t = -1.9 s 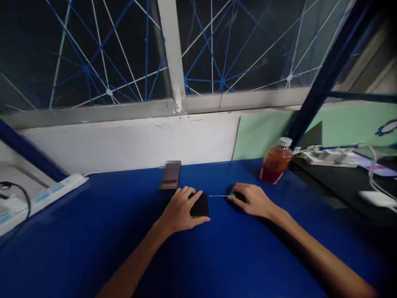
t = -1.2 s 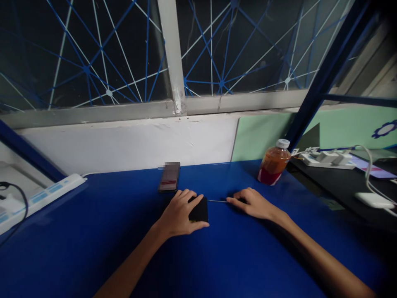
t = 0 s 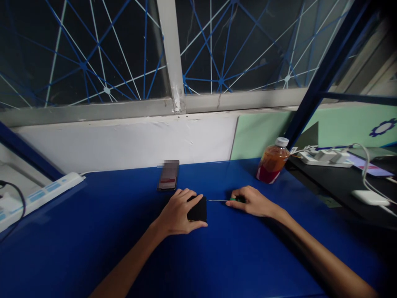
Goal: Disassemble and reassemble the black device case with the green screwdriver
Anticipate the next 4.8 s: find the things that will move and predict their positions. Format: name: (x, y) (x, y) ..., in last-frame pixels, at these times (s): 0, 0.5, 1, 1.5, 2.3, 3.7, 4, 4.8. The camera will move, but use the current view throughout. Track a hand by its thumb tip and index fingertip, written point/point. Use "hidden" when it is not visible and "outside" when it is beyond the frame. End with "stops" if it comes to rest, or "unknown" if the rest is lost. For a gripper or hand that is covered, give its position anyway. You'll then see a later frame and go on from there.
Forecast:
right hand: (228, 204)/(238, 208) (229, 197)/(233, 199) (228, 206)/(234, 200) (230, 206)/(237, 205) (229, 208)/(235, 200) stops

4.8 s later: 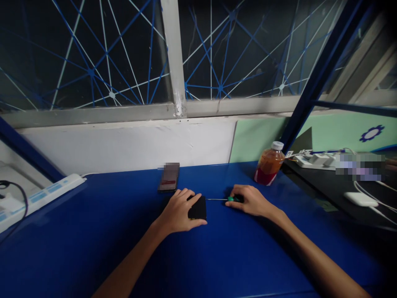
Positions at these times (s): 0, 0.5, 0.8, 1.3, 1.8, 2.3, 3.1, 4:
green-handled screwdriver: (230, 199) (230, 199) (230, 200) (230, 198) (231, 200) (232, 200) (241, 188) (230, 204)
left hand: (207, 224)/(204, 196) (207, 225)/(204, 196) (207, 224)/(204, 196) (206, 224)/(203, 195) (206, 224)/(203, 195) (210, 205)/(210, 195) (216, 196)/(213, 190) (205, 212)/(204, 186)
right hand: (227, 204)/(233, 201) (228, 198)/(231, 199) (227, 205)/(234, 201) (227, 201)/(232, 201) (227, 206)/(233, 202) (228, 207)/(235, 201) (237, 188)/(246, 196) (224, 206)/(238, 214)

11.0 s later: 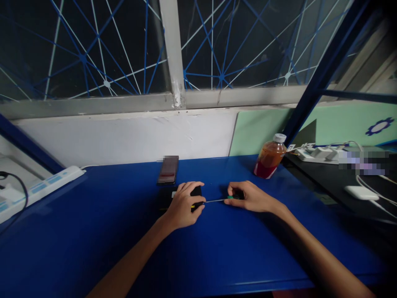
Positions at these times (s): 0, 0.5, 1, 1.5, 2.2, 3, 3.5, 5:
black device case: (184, 198) (180, 197) (184, 196) (183, 198) (182, 201) (183, 207) (184, 214) (184, 203)
green-handled screwdriver: (230, 198) (235, 190) (237, 184) (233, 181) (233, 182) (232, 182) (232, 182) (231, 194)
left hand: (203, 204)/(207, 205) (206, 194)/(208, 197) (201, 191)/(203, 182) (190, 209)/(193, 189) (187, 210)/(190, 193) (198, 207)/(188, 197) (195, 208)/(198, 193) (178, 194)/(177, 191)
right hand: (227, 202)/(233, 199) (231, 191)/(238, 191) (233, 186)/(241, 187) (234, 183)/(235, 183) (233, 184)/(234, 184) (232, 184)/(233, 184) (233, 184)/(233, 183) (226, 193)/(238, 202)

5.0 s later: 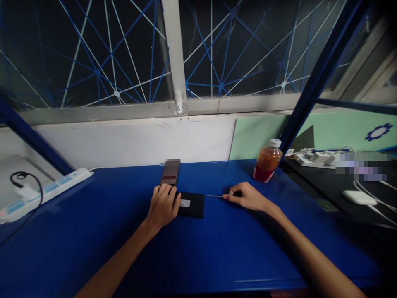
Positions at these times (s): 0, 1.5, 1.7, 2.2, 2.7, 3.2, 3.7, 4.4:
left hand: (179, 195)/(178, 193) (211, 223)/(205, 195) stops

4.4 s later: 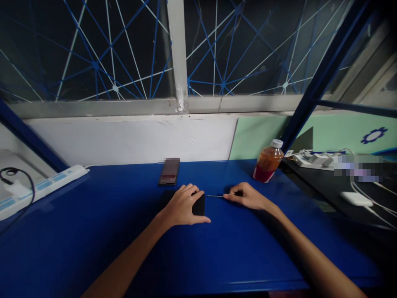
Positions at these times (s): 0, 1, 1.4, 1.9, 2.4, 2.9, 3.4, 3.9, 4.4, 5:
right hand: (226, 195)/(236, 204) (226, 196)/(231, 197) (227, 204)/(233, 197) (227, 203)/(233, 198) (227, 199)/(232, 198) (226, 199)/(230, 195) (226, 204)/(233, 197) (227, 201)/(233, 196) (227, 195)/(231, 197) (226, 195)/(230, 196)

